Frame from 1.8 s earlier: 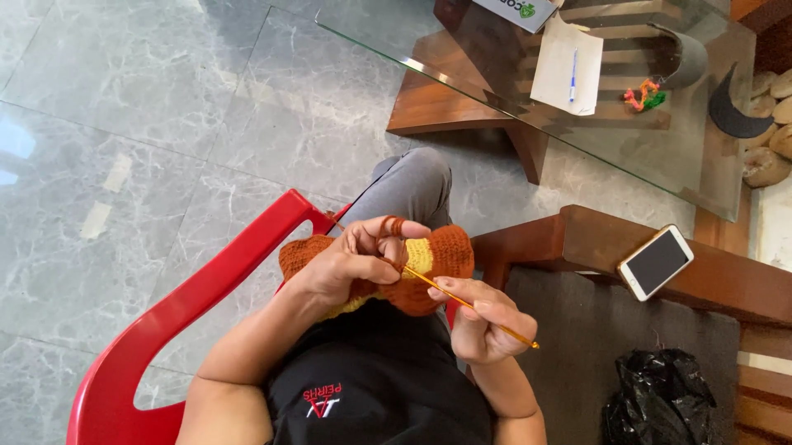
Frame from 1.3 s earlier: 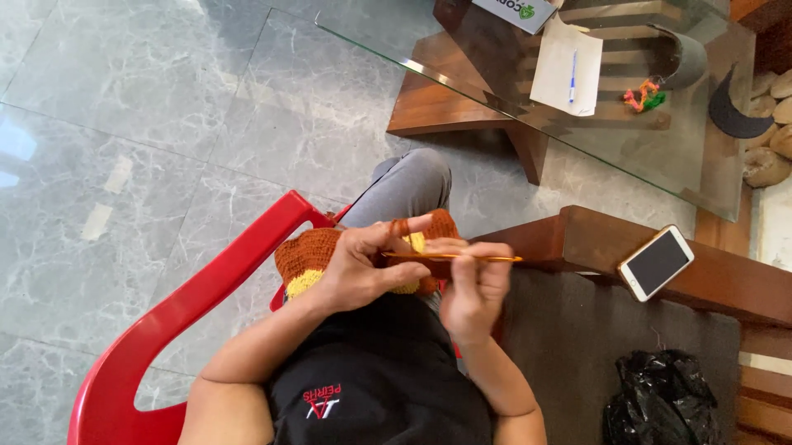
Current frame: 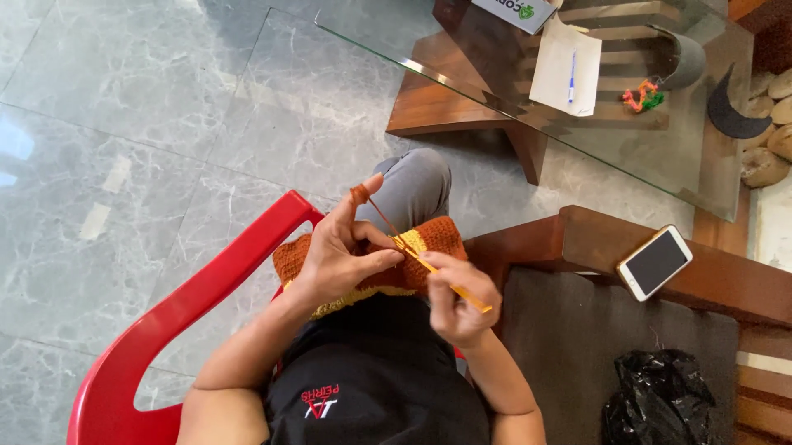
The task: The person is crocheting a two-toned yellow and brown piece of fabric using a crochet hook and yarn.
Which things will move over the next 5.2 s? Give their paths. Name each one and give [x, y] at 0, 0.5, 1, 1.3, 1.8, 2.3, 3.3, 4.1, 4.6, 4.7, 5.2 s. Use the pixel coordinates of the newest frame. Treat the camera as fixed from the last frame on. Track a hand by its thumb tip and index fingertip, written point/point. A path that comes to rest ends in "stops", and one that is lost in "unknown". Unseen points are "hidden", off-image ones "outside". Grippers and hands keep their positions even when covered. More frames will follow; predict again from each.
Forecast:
orange crochet hook: [443, 276] [453, 250] [463, 261] [435, 291] [440, 290] [458, 255] [469, 283] [453, 253] [463, 268] [436, 265] [469, 277]
brown yarn strand: [360, 195] [366, 201] [365, 202] [366, 212] [358, 201] [384, 217] [371, 215] [359, 213] [382, 201] [381, 207] [372, 214]
left hand: [400, 260]/[376, 179] [393, 266]/[390, 192] [393, 261]/[391, 195] [392, 249]/[392, 201] [386, 253]/[384, 199] [404, 265]/[415, 213] [393, 266]/[401, 214] [371, 221]/[358, 231] [423, 265]/[397, 188] [424, 264]/[393, 187] [387, 264]/[396, 220]
right hand: [428, 268]/[436, 274] [463, 246]/[461, 246] [471, 258]/[470, 263] [422, 282]/[427, 285] [436, 296]/[439, 293] [465, 249]/[465, 253] [474, 284]/[474, 287] [467, 246]/[466, 249] [465, 259]/[468, 269] [435, 261]/[431, 271] [478, 282]/[479, 282]

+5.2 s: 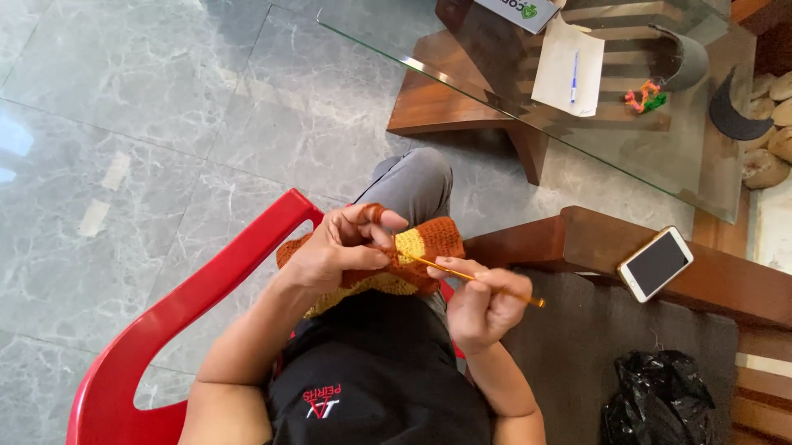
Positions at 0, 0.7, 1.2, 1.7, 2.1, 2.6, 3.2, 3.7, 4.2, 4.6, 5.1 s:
orange crochet hook: [471, 278] [456, 247] [459, 247] [439, 255] [461, 248] [443, 289] [442, 295] [451, 260] [425, 273] [461, 283] [453, 248]
brown yarn strand: [374, 214] [364, 213] [377, 198] [375, 197] [374, 203] [368, 205] [362, 206] [384, 212] [380, 210] [370, 211] [384, 221]
left hand: [389, 264]/[398, 220] [387, 228]/[386, 225] [402, 277]/[389, 179] [402, 270]/[394, 185] [396, 269]/[397, 197] [393, 258]/[391, 199] [387, 257]/[390, 203] [411, 272]/[410, 202] [420, 268]/[403, 196] [396, 259]/[399, 210] [400, 268]/[411, 220]
right hand: [481, 284]/[481, 284] [473, 240]/[471, 243] [470, 243]/[474, 247] [439, 252]/[437, 263] [475, 244]/[474, 245] [429, 278]/[425, 296] [430, 296]/[433, 300] [449, 254]/[454, 258] [414, 274]/[422, 278] [459, 282]/[463, 282] [459, 244]/[465, 246]

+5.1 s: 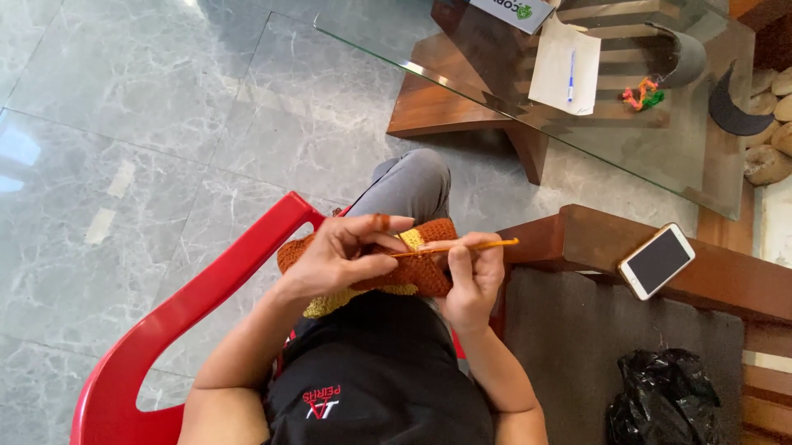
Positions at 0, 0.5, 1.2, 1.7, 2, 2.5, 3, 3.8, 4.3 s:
orange crochet hook: [450, 248] [452, 257] [429, 273] [427, 272] [451, 284] [467, 262] [454, 247] [466, 245] [459, 255]
brown yarn strand: [381, 222] [354, 212] [384, 212] [379, 213] [374, 212] [381, 225] [365, 208] [392, 221] [395, 231]
left hand: [398, 269]/[409, 222] [373, 220]/[360, 229] [425, 273]/[403, 196] [421, 270]/[405, 198] [395, 269]/[399, 209] [403, 271]/[410, 232] [383, 223]/[387, 209] [409, 281]/[416, 222] [388, 282]/[415, 236]
right hand: [456, 244]/[462, 246] [458, 251]/[461, 252] [421, 271]/[426, 275] [420, 283]/[419, 280] [447, 283]/[448, 281] [476, 260]/[479, 259] [467, 243]/[467, 245] [477, 243]/[478, 243] [475, 250]/[474, 250]

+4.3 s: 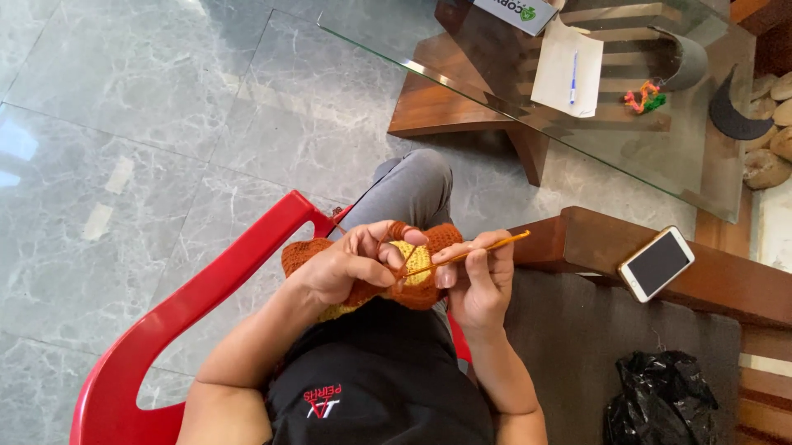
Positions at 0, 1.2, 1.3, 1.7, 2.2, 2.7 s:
orange crochet hook: [463, 256] [456, 248] [458, 249] [469, 263] [442, 259] [456, 250]
brown yarn strand: [398, 231] [374, 210] [378, 221] [368, 218] [368, 226] [379, 213]
left hand: [391, 282]/[418, 236] [384, 218]/[373, 225] [387, 225]/[375, 239] [362, 216]/[380, 248] [384, 267]/[402, 228] [401, 251]/[408, 207]
right hand: [479, 251]/[478, 250] [466, 245]/[472, 245] [468, 247]/[473, 247] [466, 256]/[475, 257] [432, 259]/[442, 264] [462, 253]/[465, 251]

